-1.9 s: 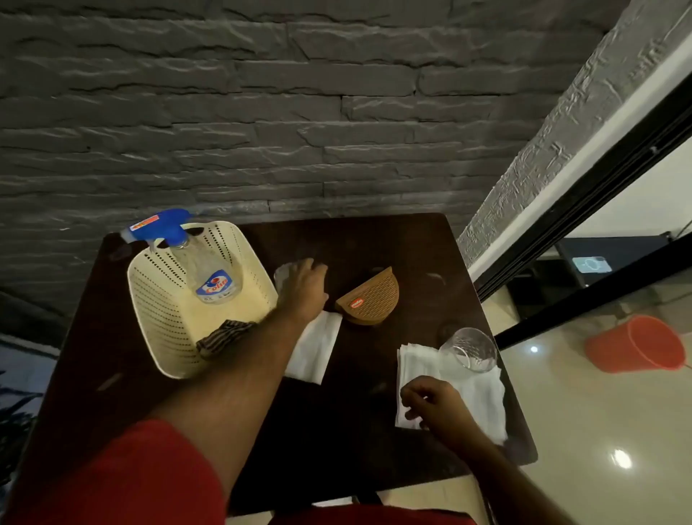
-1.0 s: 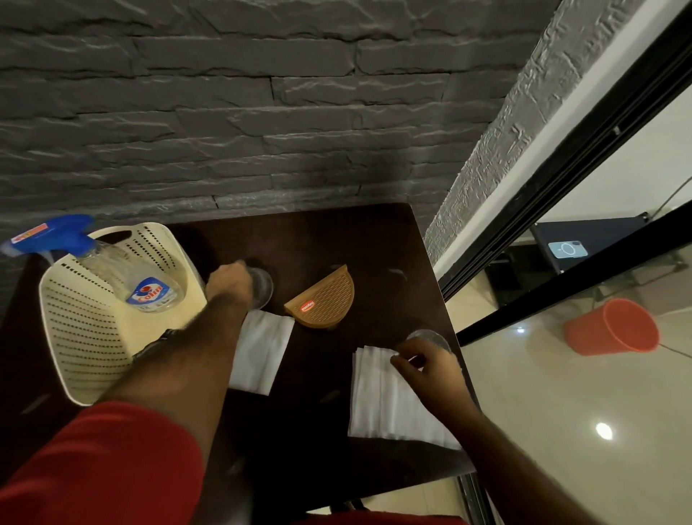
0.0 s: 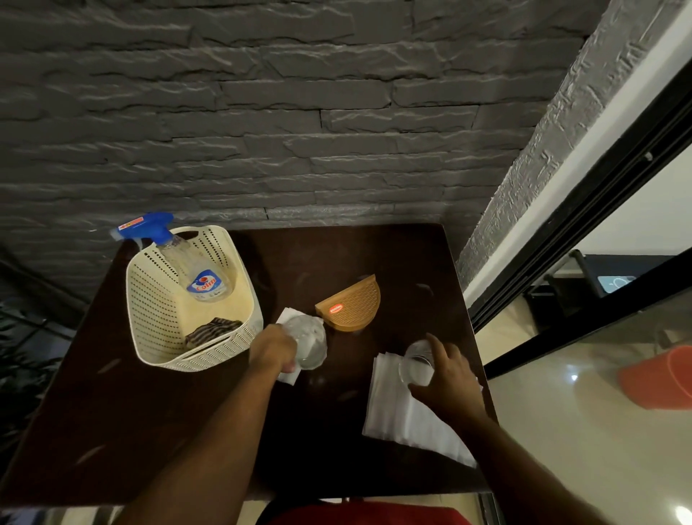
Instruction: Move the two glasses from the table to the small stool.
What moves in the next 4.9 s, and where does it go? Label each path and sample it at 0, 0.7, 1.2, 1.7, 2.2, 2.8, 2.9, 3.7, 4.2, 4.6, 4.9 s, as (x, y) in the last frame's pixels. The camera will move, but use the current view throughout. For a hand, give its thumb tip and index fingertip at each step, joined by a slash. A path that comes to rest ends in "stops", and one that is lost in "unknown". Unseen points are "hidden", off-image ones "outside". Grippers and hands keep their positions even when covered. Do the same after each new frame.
clear drinking glass: (306, 342) (296, 348) (294, 349) (148, 459) outside outside outside outside outside outside outside
clear drinking glass: (417, 365) (421, 374) (407, 355) (269, 404) outside outside outside outside outside outside outside
left hand: (291, 357)/(280, 340) (317, 374)/(278, 329) (318, 366)/(280, 332) (193, 467)/(136, 436) outside outside outside outside outside outside outside
right hand: (408, 385)/(430, 333) (406, 401)/(436, 345) (394, 385)/(419, 336) (245, 448)/(268, 374) outside outside outside outside outside outside outside

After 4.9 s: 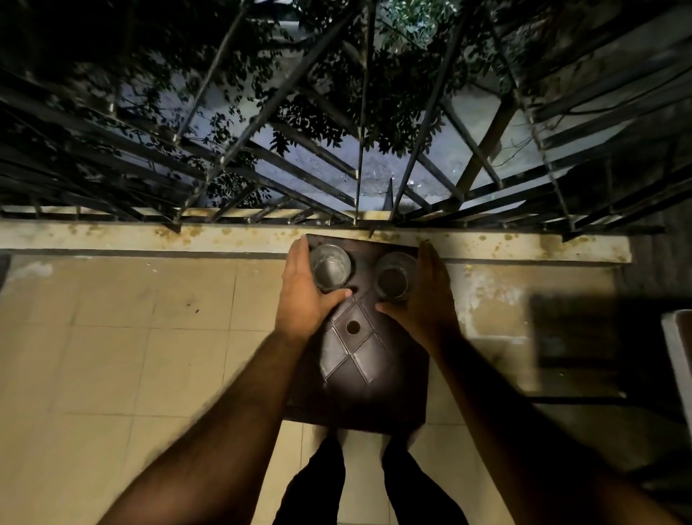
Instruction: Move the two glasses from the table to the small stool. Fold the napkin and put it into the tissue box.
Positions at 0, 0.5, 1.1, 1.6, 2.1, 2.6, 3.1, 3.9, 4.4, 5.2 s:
left hand: (357, 291)/(312, 239) (532, 342)/(522, 256) unknown
right hand: (377, 304)/(425, 243) (637, 372)/(680, 317) unknown

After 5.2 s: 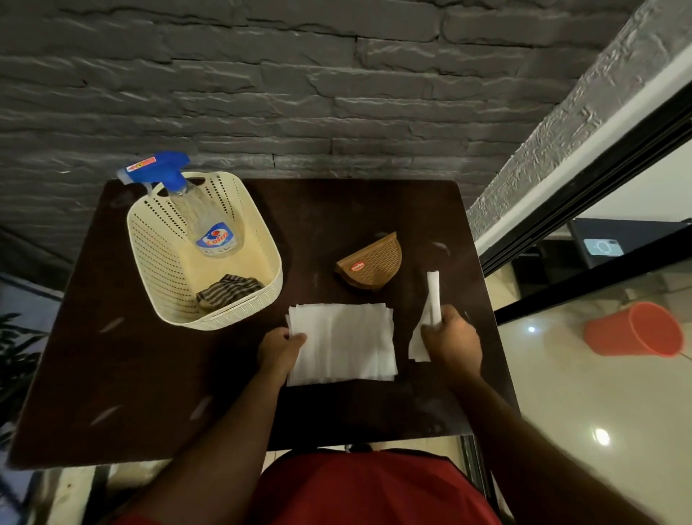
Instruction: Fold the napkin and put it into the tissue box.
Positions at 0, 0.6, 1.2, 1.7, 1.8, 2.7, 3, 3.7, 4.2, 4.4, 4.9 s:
small folded white napkin: (427, 319) (378, 318) (369, 330) (371, 329) (371, 329) hidden hidden hidden hidden hidden hidden
stack of white napkins: (342, 343) (339, 342) (336, 342) (343, 340) (343, 340) (372, 342) (371, 341) (372, 339) (364, 339) (367, 338) (372, 339)
left hand: (304, 335)/(297, 340) (296, 341)/(291, 340) (304, 355)/(295, 349) (310, 350)/(303, 330) (319, 347)/(312, 323) (365, 346)/(364, 329) (348, 353)/(348, 334) (353, 354)/(352, 334) (355, 360)/(358, 324) (359, 357)/(356, 319) (361, 348)/(345, 350)
right hand: (425, 324)/(434, 314) (375, 336)/(377, 340) (335, 372)/(349, 343) (346, 363)/(344, 333) (346, 358)/(346, 331) (394, 332)/(395, 328) (376, 348)/(389, 353) (392, 339)/(394, 338) (368, 356)/(370, 316) (372, 352)/(372, 315) (390, 356)/(396, 326)

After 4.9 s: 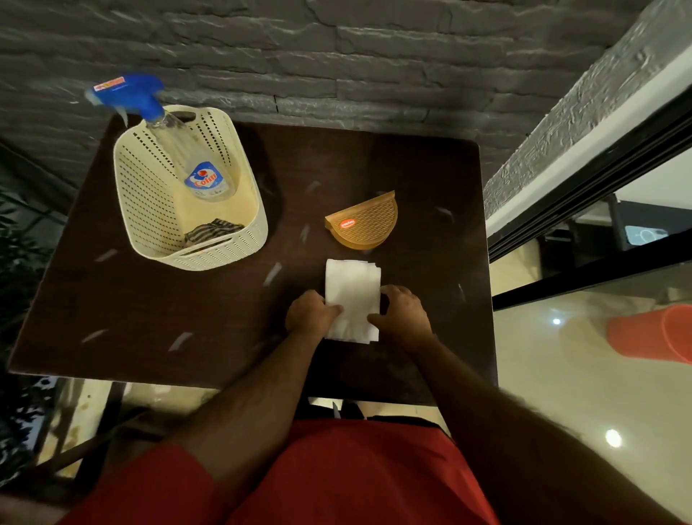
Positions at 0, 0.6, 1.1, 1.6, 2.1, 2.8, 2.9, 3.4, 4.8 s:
stack of white napkins: (353, 300) (315, 306) (88, 469) outside (196, 355) (260, 330) (262, 323) (269, 322) (269, 322)
brown semicircular tissue holder: (363, 222) (363, 222) (363, 222) (363, 222) (363, 222) (363, 222) (363, 222) (363, 222) (349, 269)
left hand: (340, 307)/(325, 307) (302, 317)/(300, 311) (53, 515)/(67, 499) outside (157, 355)/(153, 340) (229, 334)/(224, 330) (222, 323)/(217, 318) (273, 285)/(275, 275) (326, 283)/(317, 258)
right hand: (367, 318)/(380, 289) (329, 295)/(335, 310) (87, 475)/(69, 453) outside (185, 356)/(199, 313) (285, 317)/(284, 305) (286, 311)/(289, 294) (311, 265)/(313, 253) (364, 252)/(361, 257)

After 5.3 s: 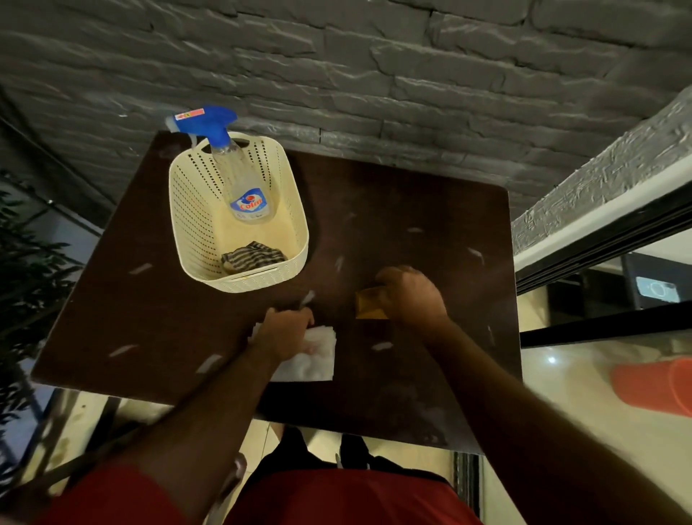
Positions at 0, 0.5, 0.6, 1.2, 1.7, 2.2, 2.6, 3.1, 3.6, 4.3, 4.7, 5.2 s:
stack of white napkins: (297, 353) (336, 339) (361, 313) (408, 298) (412, 300) (406, 298) (406, 299) (411, 299) (397, 302) (165, 471) outside outside
brown semicircular tissue holder: (378, 303) (400, 308) (400, 308) (400, 308) (400, 308) (404, 307) (401, 307) (407, 307) (393, 309) (180, 464) outside outside
left hand: (315, 346)/(310, 327) (341, 342)/(335, 325) (349, 323)/(344, 307) (377, 298)/(376, 295) (387, 297)/(390, 285) (385, 302)/(381, 295) (370, 291)/(367, 292) (383, 313)/(389, 266) (371, 315)/(369, 289) (185, 452)/(168, 423) outside outside
right hand: (380, 290)/(376, 279) (354, 330)/(353, 316) (385, 303)/(384, 294) (439, 303)/(431, 301) (427, 293)/(424, 289) (422, 296)/(424, 298) (436, 299)/(435, 299) (423, 310)/(422, 275) (408, 310)/(406, 285) (229, 412)/(213, 384) outside outside

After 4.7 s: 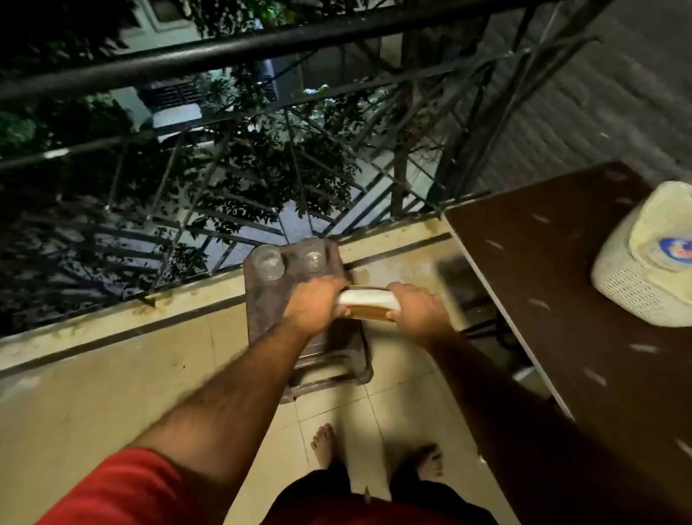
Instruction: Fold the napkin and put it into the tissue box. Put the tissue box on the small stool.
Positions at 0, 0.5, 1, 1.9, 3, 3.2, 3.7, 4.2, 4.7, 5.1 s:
stack of white napkins: (368, 298) (280, 275) (286, 281) (310, 284) hidden hidden hidden hidden hidden hidden
brown semicircular tissue holder: (368, 307) (285, 284) (289, 287) (313, 295) hidden hidden hidden hidden hidden hidden
cream plastic basket with spray bottle and cloth: (652, 257) (652, 257) (652, 257) (652, 257) (652, 257) (676, 258) (666, 262) (660, 269) (661, 276) outside
left hand: (355, 312)/(354, 287) (277, 295)/(276, 278) (285, 301)/(280, 281) (502, 277)/(508, 253) outside (688, 287)/outside (659, 282)/(664, 287) (672, 236)/(675, 222) (652, 226)/(654, 224) outside
right hand: (394, 313)/(394, 290) (315, 273)/(307, 247) (304, 287)/(304, 256) (533, 285)/(546, 269) outside outside outside outside outside outside

